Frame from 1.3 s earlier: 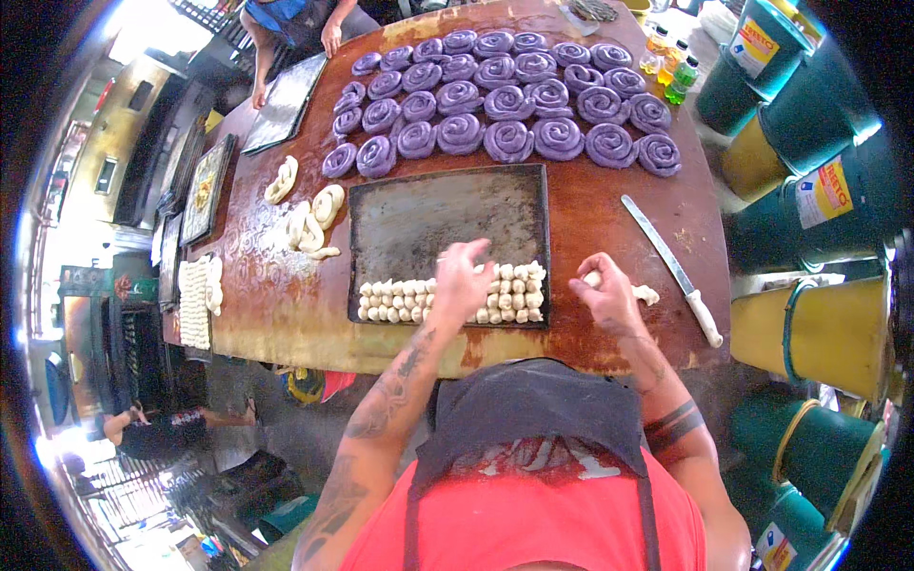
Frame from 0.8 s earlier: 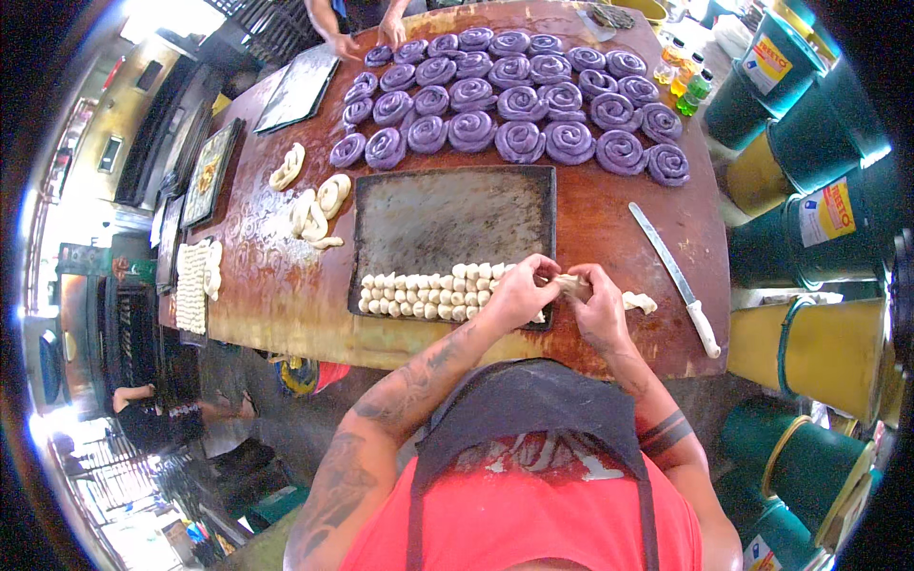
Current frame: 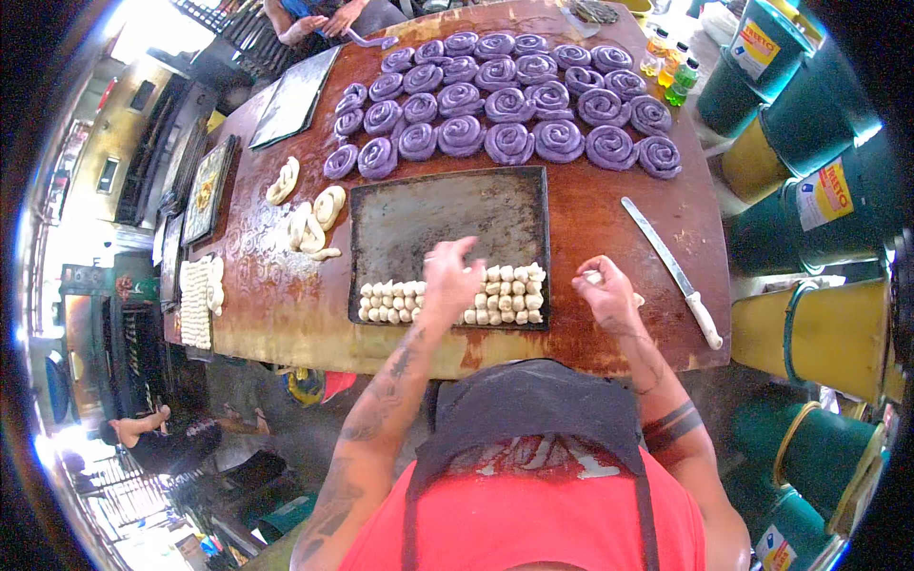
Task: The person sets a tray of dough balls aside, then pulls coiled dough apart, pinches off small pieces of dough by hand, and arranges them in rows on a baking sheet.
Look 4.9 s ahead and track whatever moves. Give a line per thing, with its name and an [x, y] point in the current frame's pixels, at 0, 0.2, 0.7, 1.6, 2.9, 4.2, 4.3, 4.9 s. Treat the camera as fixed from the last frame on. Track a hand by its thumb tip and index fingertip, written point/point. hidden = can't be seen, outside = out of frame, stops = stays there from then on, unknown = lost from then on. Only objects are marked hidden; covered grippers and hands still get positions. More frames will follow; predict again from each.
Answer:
strip of white dough: [600, 281] [593, 285] [583, 299] [580, 282] [580, 282] [560, 281] [557, 282] [587, 293]
left hand: [480, 262]/[470, 242] [580, 286]/[581, 270] [497, 285]/[498, 274] [580, 288]/[578, 275] [581, 290]/[583, 271] [565, 286]/[564, 272] [553, 282]/[550, 270] [396, 268]/[394, 258]
right hand: [577, 277]/[585, 278] [563, 287]/[563, 277] [568, 304]/[572, 297] [564, 285]/[566, 280] [567, 279]/[565, 282] [550, 287]/[555, 283] [550, 293]/[553, 279] [586, 299]/[587, 286]

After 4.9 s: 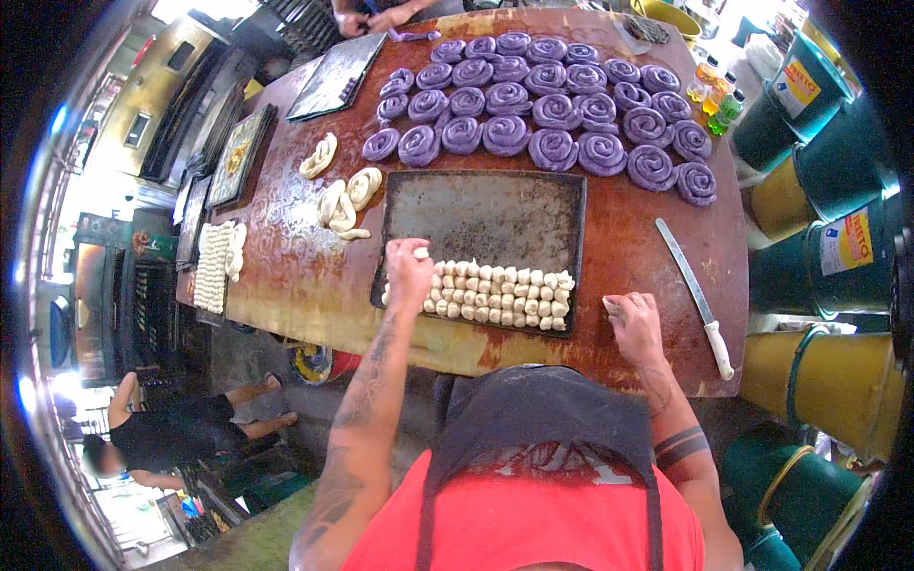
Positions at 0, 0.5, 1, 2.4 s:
strip of white dough: [611, 307] [597, 287] [579, 299] hidden
left hand: [425, 257]/[425, 246] [565, 283]/[571, 263] [544, 284]/[544, 279] [439, 258]/[439, 248]
right hand: [610, 313]/[612, 300] [583, 291]/[587, 292] [582, 296]/[583, 289] [625, 284]/[622, 286]

